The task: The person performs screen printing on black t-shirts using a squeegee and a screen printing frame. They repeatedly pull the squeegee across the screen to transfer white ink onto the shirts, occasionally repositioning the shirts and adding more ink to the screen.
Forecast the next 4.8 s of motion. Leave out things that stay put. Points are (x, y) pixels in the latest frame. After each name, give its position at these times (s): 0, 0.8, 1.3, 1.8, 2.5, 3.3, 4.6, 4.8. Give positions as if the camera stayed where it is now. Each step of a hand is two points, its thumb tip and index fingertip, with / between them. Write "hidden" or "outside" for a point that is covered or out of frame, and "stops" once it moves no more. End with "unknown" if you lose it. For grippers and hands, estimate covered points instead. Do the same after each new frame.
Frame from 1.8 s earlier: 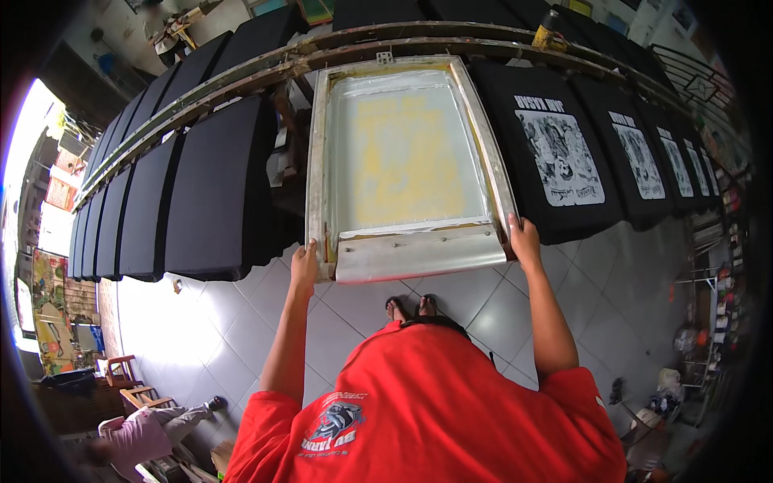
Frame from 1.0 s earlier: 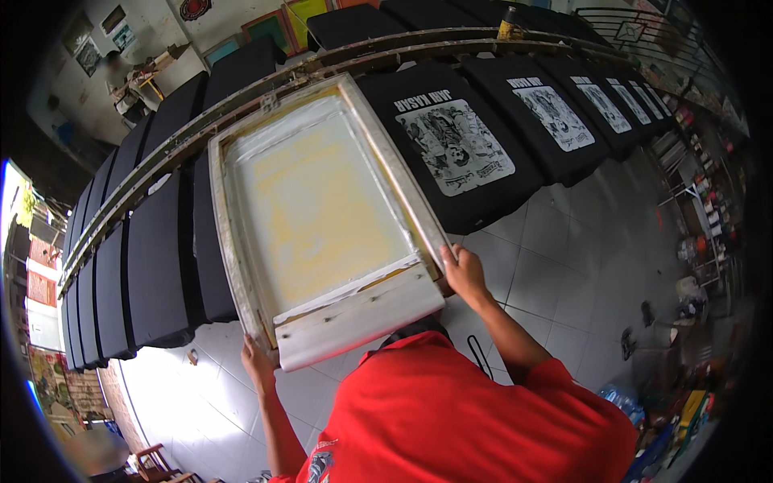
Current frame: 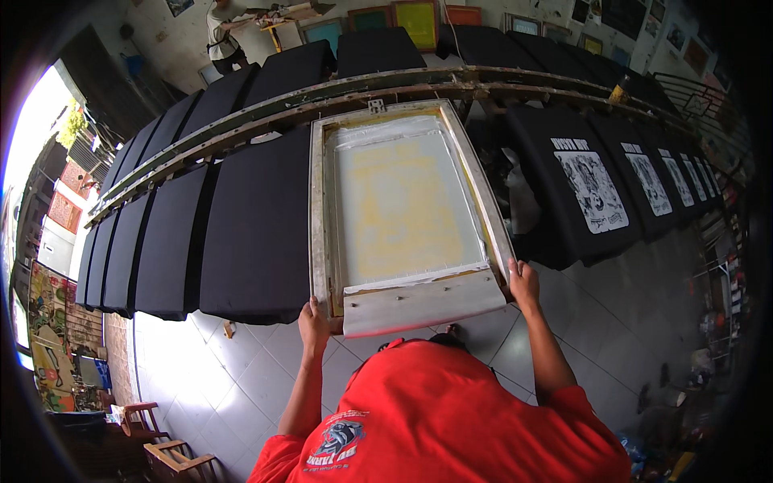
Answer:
metal squeegee: (424, 305) (432, 302) (431, 302) (426, 302) (428, 266) (402, 140) (422, 294) (418, 286)
left hand: (311, 297)/(318, 305) (321, 291)/(327, 305) (325, 290)/(331, 303) (380, 335)/(368, 301) (364, 276)/(369, 263) (351, 150)/(358, 143) (357, 303)/(365, 291) (360, 297)/(368, 283)
right hand: (509, 259)/(513, 272) (519, 259)/(519, 275) (518, 259)/(519, 275) (483, 316)/(482, 289) (490, 259)/(489, 252) (451, 137)/(447, 132) (490, 288)/(479, 273) (484, 286)/(472, 269)

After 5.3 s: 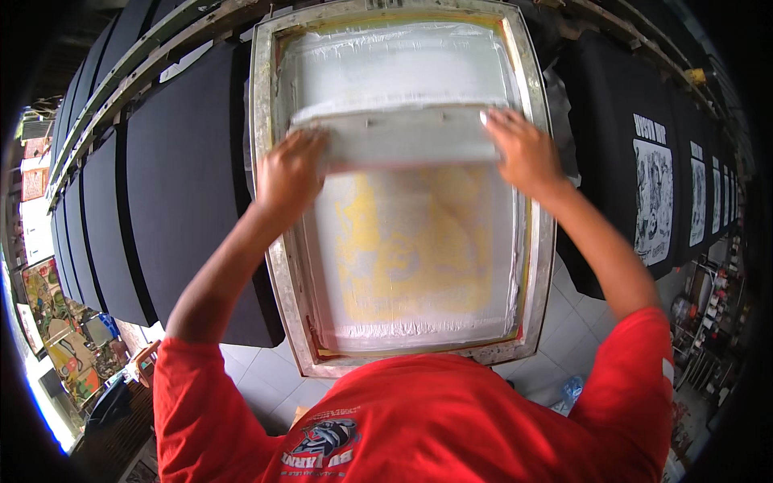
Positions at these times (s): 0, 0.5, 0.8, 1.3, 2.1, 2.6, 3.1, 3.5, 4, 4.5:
metal squeegee: (405, 138) (419, 173) (418, 359) (414, 303) (396, 41) (425, 297) (415, 344) (414, 231) (402, 55) (430, 208)
left hand: (314, 163)/(328, 131) (291, 202)/(303, 171) (340, 366)/(344, 353) (328, 320)/(341, 300) (291, 59)/(299, 28) (318, 315)/(324, 291) (341, 356)/(350, 345) (327, 252)/(337, 227) (309, 78)/(312, 47) (308, 230)/(312, 202)
right hand: (507, 146)/(487, 118) (533, 190)/(528, 174) (501, 357)/(496, 341) (504, 298)/(494, 280) (497, 48)/(492, 36) (531, 292)/(526, 271) (499, 338)/(492, 322) (513, 230)/(503, 207) (498, 64)/(495, 48) (537, 218)/(540, 197)

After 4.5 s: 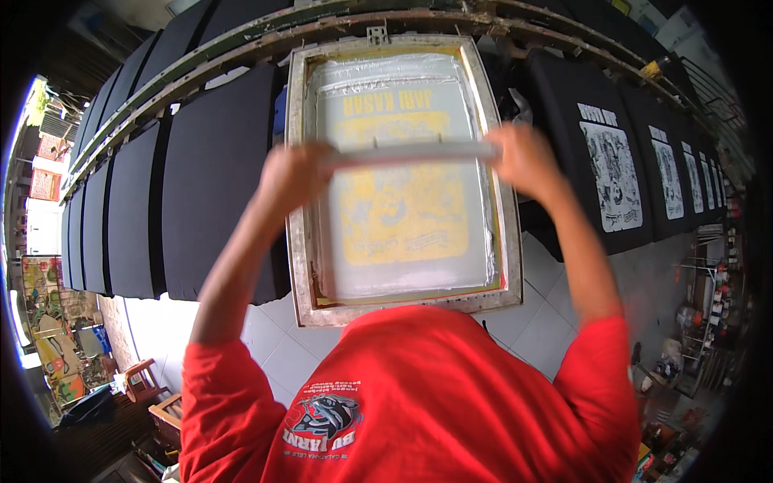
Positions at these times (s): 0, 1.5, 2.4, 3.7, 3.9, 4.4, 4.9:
screen printing frame: (400, 176) (398, 168) (267, 187) (246, 190) (231, 200) stops
metal squeegee: (408, 153) (414, 284) (277, 310) (245, 298) (225, 305) (223, 304) (209, 233)
left hand: (325, 174)/(329, 154) (296, 269)/(303, 273) (184, 293)/(199, 299) (173, 278)/(183, 285) (172, 294)/(163, 285) (195, 316)/(189, 297) (174, 238)/(179, 233)
right hand: (488, 159)/(487, 145) (507, 252)/(510, 251) (377, 277)/(389, 284) (325, 270)/(338, 278) (294, 299)/(310, 284) (279, 323)/(269, 304) (254, 228)/(252, 219)

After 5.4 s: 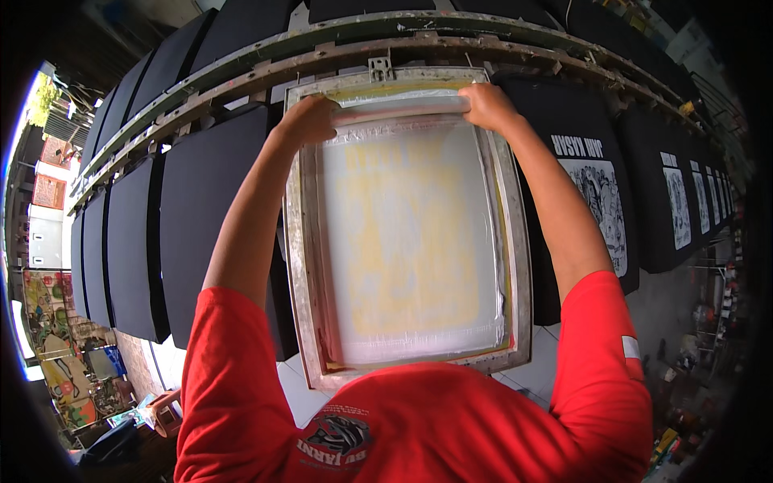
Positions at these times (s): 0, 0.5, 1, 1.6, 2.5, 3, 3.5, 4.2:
metal squeegee: (401, 109) (415, 292) (421, 327) (415, 342) (401, 124) (415, 371) (417, 315) (401, 124)
left hand: (325, 126)/(334, 113) (342, 317)/(347, 293) (345, 339)/(350, 325) (346, 356)/(355, 338) (317, 144)/(325, 125) (346, 378)/(351, 368) (341, 328)/(352, 310) (329, 139)/(333, 122)
right hand: (466, 109)/(462, 100) (500, 287)/(490, 272) (502, 316)/(497, 303) (496, 340)/(484, 320) (481, 129)/(476, 117) (495, 369)/(488, 353) (499, 311)/(488, 290) (472, 124)/(465, 111)

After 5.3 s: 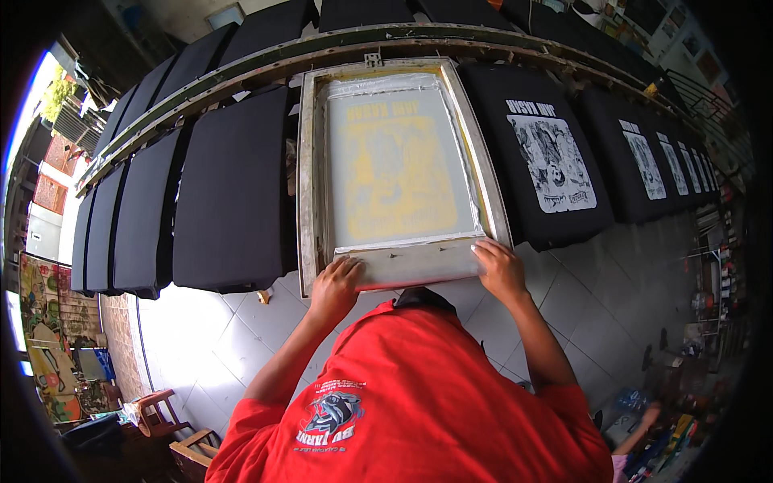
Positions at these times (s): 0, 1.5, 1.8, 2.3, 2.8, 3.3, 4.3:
screen printing frame: (396, 169) (361, 173) (269, 197) (239, 205) (246, 196) (253, 194) (254, 196)
metal squeegee: (415, 264) (379, 290) (275, 301) (238, 296) (240, 290) (246, 290) (226, 290)
left hand: (353, 283)/(360, 265) (255, 263)/(267, 269) (183, 279)/(195, 281) (166, 271)/(178, 275) (171, 265)/(181, 276) (179, 264)/(186, 278) (172, 280)/(179, 278)
right hand: (483, 266)/(476, 248) (479, 236)/(487, 243) (355, 253)/(379, 247) (288, 257)/(315, 259) (299, 252)/(327, 253) (316, 245)/(332, 262) (268, 306)/(259, 285)

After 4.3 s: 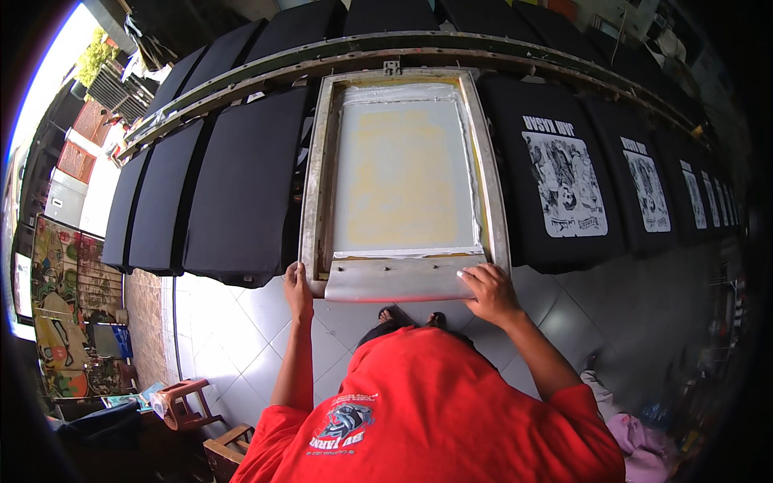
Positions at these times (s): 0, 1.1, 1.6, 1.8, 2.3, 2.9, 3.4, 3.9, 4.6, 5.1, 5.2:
metal squeegee: (407, 279) (399, 135) (396, 92) (401, 121) (403, 269) (403, 231) (400, 240) (399, 121) (398, 255) (398, 253) (399, 233)
left hand: (298, 264)/(303, 262) (341, 147)/(336, 142) (348, 102)/(354, 91) (348, 130)/(347, 120) (339, 274)/(338, 269) (340, 234)/(340, 230) (337, 248)/(347, 234) (347, 133)/(354, 122) (329, 260)/(334, 250) (335, 262)/(341, 251) (338, 246)/(344, 231)
right hand: (464, 297)/(463, 274) (461, 137)/(462, 131) (446, 94)/(442, 87) (457, 122)/(456, 116) (475, 275)/(470, 263) (476, 230)/(471, 220) (468, 243)/(461, 231) (458, 123)/(446, 111) (476, 262)/(468, 248) (468, 255)/(461, 242) (466, 231)/(460, 221)

